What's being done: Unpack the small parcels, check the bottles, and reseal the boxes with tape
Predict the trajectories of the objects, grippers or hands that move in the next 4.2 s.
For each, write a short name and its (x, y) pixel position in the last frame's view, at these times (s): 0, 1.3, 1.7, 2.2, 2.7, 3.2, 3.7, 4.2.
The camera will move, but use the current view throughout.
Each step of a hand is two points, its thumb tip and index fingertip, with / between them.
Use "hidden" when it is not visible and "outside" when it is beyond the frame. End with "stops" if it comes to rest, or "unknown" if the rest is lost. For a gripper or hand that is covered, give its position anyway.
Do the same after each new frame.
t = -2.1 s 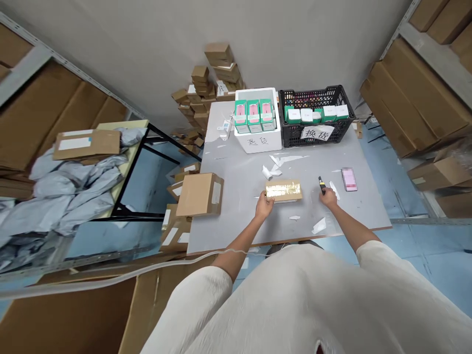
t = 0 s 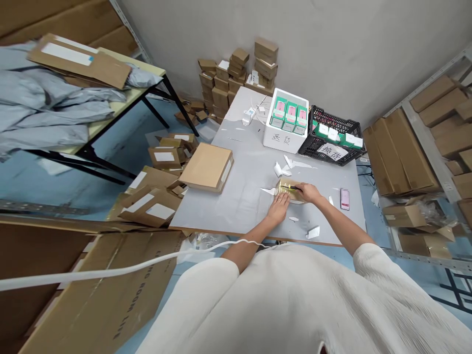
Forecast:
black and yellow utility knife: (296, 188) (292, 187) (297, 189) (304, 190) (322, 196) (316, 200) (310, 195) (315, 202)
left hand: (283, 210)/(292, 196) (282, 210)/(289, 196) (280, 210)/(287, 197) (278, 211)/(285, 197) (276, 210)/(284, 197) (291, 201)/(293, 193) stops
right hand: (298, 190)/(294, 188) (296, 189)/(295, 189) (303, 191)/(300, 191) (310, 193)/(305, 193) (327, 197)/(322, 197) (320, 201)/(316, 201) (315, 196)/(311, 196) (312, 201)/(313, 205)

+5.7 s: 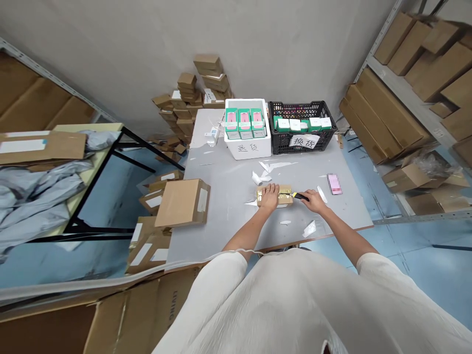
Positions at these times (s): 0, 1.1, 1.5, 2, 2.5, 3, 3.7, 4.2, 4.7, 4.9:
black and yellow utility knife: (300, 197) (287, 189) (291, 190) (293, 190) (297, 193) (300, 193) (297, 196) (299, 200) (301, 206) (303, 200)
left hand: (276, 194)/(279, 185) (270, 205)/(271, 201) (281, 198)/(275, 189) (275, 211)/(285, 194) (275, 207)/(281, 197) (276, 206)/(282, 198) (276, 207)/(282, 198) (276, 206)/(282, 198) (276, 206)/(282, 198) (278, 204)/(283, 192)
right hand: (302, 199)/(299, 193) (288, 193)/(288, 190) (291, 195)/(292, 194) (292, 190)/(294, 190) (297, 193)/(298, 197) (301, 195)/(298, 195) (299, 199)/(297, 199) (299, 202)/(299, 203) (300, 206)/(301, 206) (301, 200)/(303, 200)

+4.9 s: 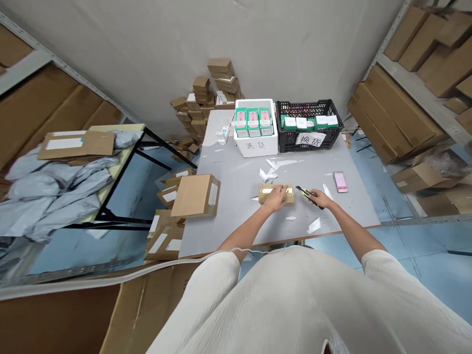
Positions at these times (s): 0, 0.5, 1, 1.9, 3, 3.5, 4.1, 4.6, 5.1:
small taped cardboard box: (277, 194) (277, 193) (277, 193) (277, 195) (283, 202) (283, 195) (288, 200) (286, 189) (285, 191)
black and yellow utility knife: (308, 197) (304, 197) (303, 197) (307, 191) (301, 187) (299, 190) (309, 188) (300, 183) (288, 186)
left hand: (284, 201)/(288, 189) (279, 194)/(284, 185) (279, 193)/(285, 186) (279, 198)/(284, 188) (271, 197)/(266, 188) (273, 207)/(267, 192) (273, 196)/(272, 193) (275, 205)/(282, 194) (275, 206)/(283, 195)
right hand: (307, 197)/(308, 197) (305, 200)/(302, 195) (304, 199)/(300, 194) (309, 194)/(306, 189) (299, 189)/(299, 187) (298, 195)/(299, 194) (307, 187)/(307, 187) (301, 185)/(300, 183) (289, 189)/(287, 189)

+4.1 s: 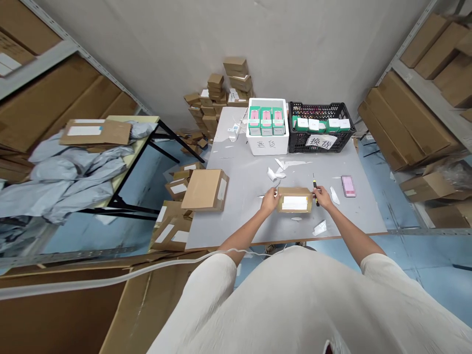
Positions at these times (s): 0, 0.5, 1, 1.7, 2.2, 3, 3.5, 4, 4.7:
small taped cardboard box: (294, 201) (293, 190) (291, 191) (293, 190) (295, 190) (293, 193) (291, 193) (287, 193) (288, 192)
black and yellow utility knife: (316, 190) (307, 184) (295, 187) (295, 186) (304, 186) (325, 192) (321, 193) (315, 199) (313, 198)
left hand: (279, 196)/(278, 192) (281, 204)/(289, 194) (281, 206)/(290, 195) (281, 205)/(289, 194) (283, 205)/(289, 193) (293, 201)/(295, 192) (291, 202)/(294, 194) (286, 202)/(289, 194) (289, 192)/(294, 184)
right hand: (313, 188)/(314, 189) (309, 187)/(307, 185) (296, 189)/(293, 189) (296, 188)/(297, 189) (308, 189)/(306, 190) (327, 195)/(325, 195) (322, 196)/(319, 195) (313, 200)/(316, 203) (316, 201)/(312, 196)

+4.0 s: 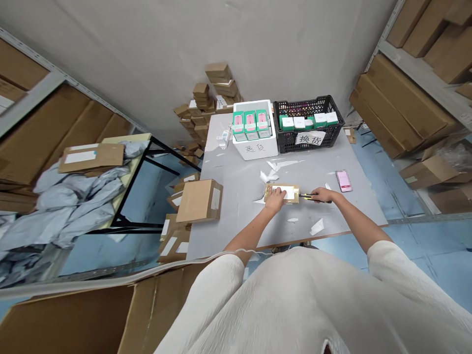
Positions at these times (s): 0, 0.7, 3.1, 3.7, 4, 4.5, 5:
left hand: (283, 203)/(285, 195) (285, 193)/(289, 184) (284, 206)/(293, 192) (281, 206)/(288, 198) (282, 207)/(289, 198) (287, 204)/(290, 192) (283, 197)/(286, 189)
right hand: (309, 199)/(312, 202) (312, 199)/(308, 195) (298, 191)/(302, 191) (310, 195)/(308, 195) (308, 193)/(304, 194) (311, 201)/(313, 202) (309, 203)/(305, 200)

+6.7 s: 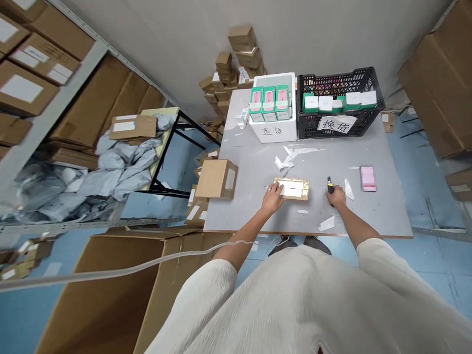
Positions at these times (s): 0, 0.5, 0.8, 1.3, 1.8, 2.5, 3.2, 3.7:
right hand: (327, 192)/(333, 189) (309, 189)/(310, 178) (311, 190)/(311, 177) (311, 178)/(310, 171) (308, 183)/(307, 175) (304, 187)/(306, 174) (324, 188)/(324, 179) (298, 191)/(296, 188)

